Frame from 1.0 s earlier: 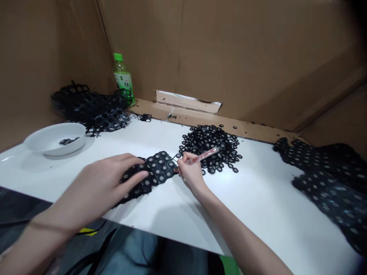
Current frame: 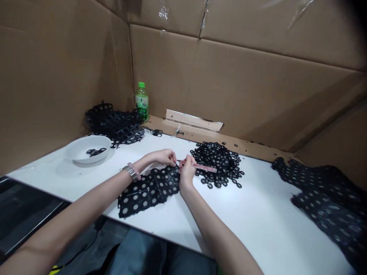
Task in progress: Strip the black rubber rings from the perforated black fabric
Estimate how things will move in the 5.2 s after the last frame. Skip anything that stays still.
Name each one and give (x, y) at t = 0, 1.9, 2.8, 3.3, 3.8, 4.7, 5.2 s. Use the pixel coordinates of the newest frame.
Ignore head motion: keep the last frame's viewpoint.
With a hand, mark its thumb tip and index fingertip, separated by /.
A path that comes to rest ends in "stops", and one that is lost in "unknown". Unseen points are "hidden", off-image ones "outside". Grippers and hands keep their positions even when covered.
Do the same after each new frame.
right hand: (189, 155)/(186, 161) (186, 157)/(186, 166) (185, 166)/(187, 170) (183, 164)/(185, 170) (191, 157)/(190, 163) (184, 162)/(187, 165) (182, 162)/(185, 166)

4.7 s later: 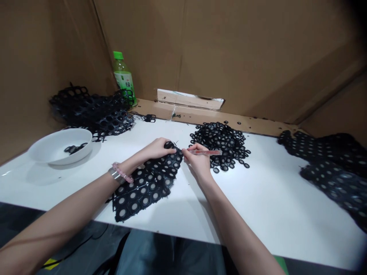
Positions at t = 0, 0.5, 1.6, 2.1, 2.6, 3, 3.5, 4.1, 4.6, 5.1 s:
perforated black rubber sheet: (147, 184) (147, 183) (148, 183) (146, 184) (146, 184) (146, 184) (147, 182) (156, 190) (178, 196) (178, 198)
pink pen-shaped craft knife: (205, 153) (199, 151) (205, 150) (203, 152) (202, 152) (199, 152) (215, 154) (253, 214) (252, 211) (252, 211)
left hand: (177, 151)/(173, 152) (176, 149)/(171, 150) (172, 144)/(171, 146) (177, 148)/(175, 148) (176, 149)/(174, 149) (177, 150)/(177, 150) (178, 148)/(178, 148) (202, 134)/(200, 136) (220, 152)/(216, 142) (226, 163)/(223, 162)
right hand: (185, 149)/(189, 152) (183, 149)/(187, 153) (187, 148)/(193, 151) (185, 150)/(190, 153) (185, 150)/(188, 154) (184, 150)/(187, 154) (196, 140)/(198, 146) (249, 190)/(239, 191) (225, 157)/(224, 166) (224, 166)/(222, 174)

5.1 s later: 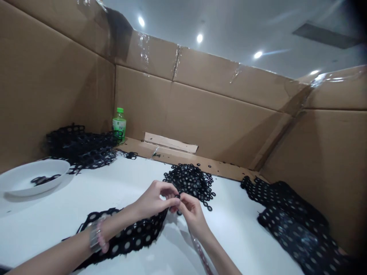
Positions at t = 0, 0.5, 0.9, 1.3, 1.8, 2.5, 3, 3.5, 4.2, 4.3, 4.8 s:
perforated black rubber sheet: (129, 233) (145, 219) (146, 227) (149, 226) (145, 225) (153, 221) (153, 223) (161, 223) stops
left hand: (179, 199)/(178, 198) (168, 167)/(166, 175) (184, 167)/(183, 170) (194, 196)/(184, 194) (195, 191)/(185, 193) (183, 173)/(177, 179) (196, 194)/(183, 195) (176, 160)/(171, 169) (194, 194)/(183, 192) (194, 190)/(185, 193) (179, 172)/(173, 178)
right hand: (175, 201)/(175, 210) (189, 196)/(189, 201) (195, 196)/(197, 203) (196, 198)/(198, 200) (195, 190)/(193, 198) (190, 198)/(195, 206) (194, 195)/(198, 196) (202, 201)/(206, 199) (194, 190)/(193, 187) (194, 191)/(193, 187) (194, 196)/(197, 196)

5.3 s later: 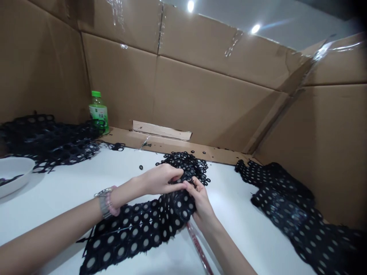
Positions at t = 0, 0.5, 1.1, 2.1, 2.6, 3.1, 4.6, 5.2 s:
perforated black rubber sheet: (144, 225) (143, 226) (144, 223) (147, 224) (150, 216) (150, 220) (149, 218) (148, 221)
left hand: (186, 187)/(172, 184) (180, 183)/(176, 185) (180, 175)/(176, 183) (186, 191)/(173, 192) (168, 159)/(164, 165) (178, 171)/(171, 176) (173, 165)/(171, 170) (187, 184)/(176, 196)
right hand: (185, 182)/(189, 183) (185, 182)/(193, 189) (191, 180)/(199, 187) (186, 182)/(192, 182) (193, 178)/(196, 178) (187, 180)/(189, 177) (188, 185)/(192, 171) (186, 188)/(192, 170)

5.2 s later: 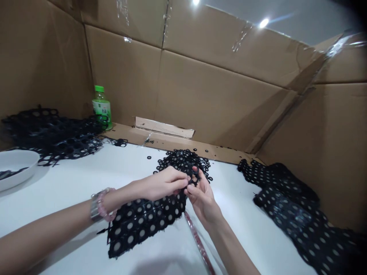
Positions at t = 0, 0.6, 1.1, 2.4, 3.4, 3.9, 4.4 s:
perforated black rubber sheet: (150, 217) (160, 210) (158, 210) (156, 215) (161, 219) (160, 205) (163, 209)
left hand: (190, 182)/(179, 193) (170, 156)/(163, 163) (173, 163)/(173, 164) (188, 188)/(173, 186) (193, 194)/(178, 194) (171, 153)/(164, 161) (181, 171)/(171, 177)
right hand: (189, 186)/(195, 168) (198, 180)/(196, 178) (187, 180)/(188, 182) (189, 185)/(195, 187) (191, 181)/(195, 183) (197, 181)/(199, 174) (194, 176)/(196, 171)

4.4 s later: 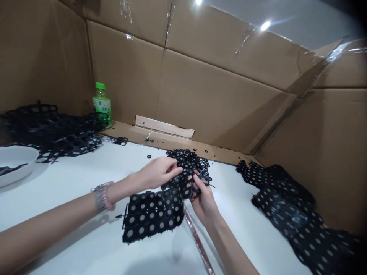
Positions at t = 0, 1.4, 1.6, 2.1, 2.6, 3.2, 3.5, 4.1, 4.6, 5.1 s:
perforated black rubber sheet: (163, 207) (165, 209) (165, 207) (167, 208) (166, 209) (167, 205) (167, 203) (166, 201) (169, 198) (166, 205)
left hand: (182, 170)/(171, 176) (187, 183)/(183, 185) (187, 179)/(185, 182) (187, 176)/(183, 178) (183, 180)/(175, 185) (164, 155)/(163, 161) (174, 164)/(177, 163) (181, 168)/(173, 173) (173, 164)/(172, 163) (188, 190)/(179, 195)
right hand: (195, 175)/(197, 171) (196, 180)/(199, 181) (195, 179)/(200, 182) (191, 182)/(192, 185) (188, 183)/(190, 183) (189, 178)/(187, 178) (188, 179)/(189, 176) (193, 182)/(196, 177) (191, 188)/(193, 175) (187, 188)/(191, 181)

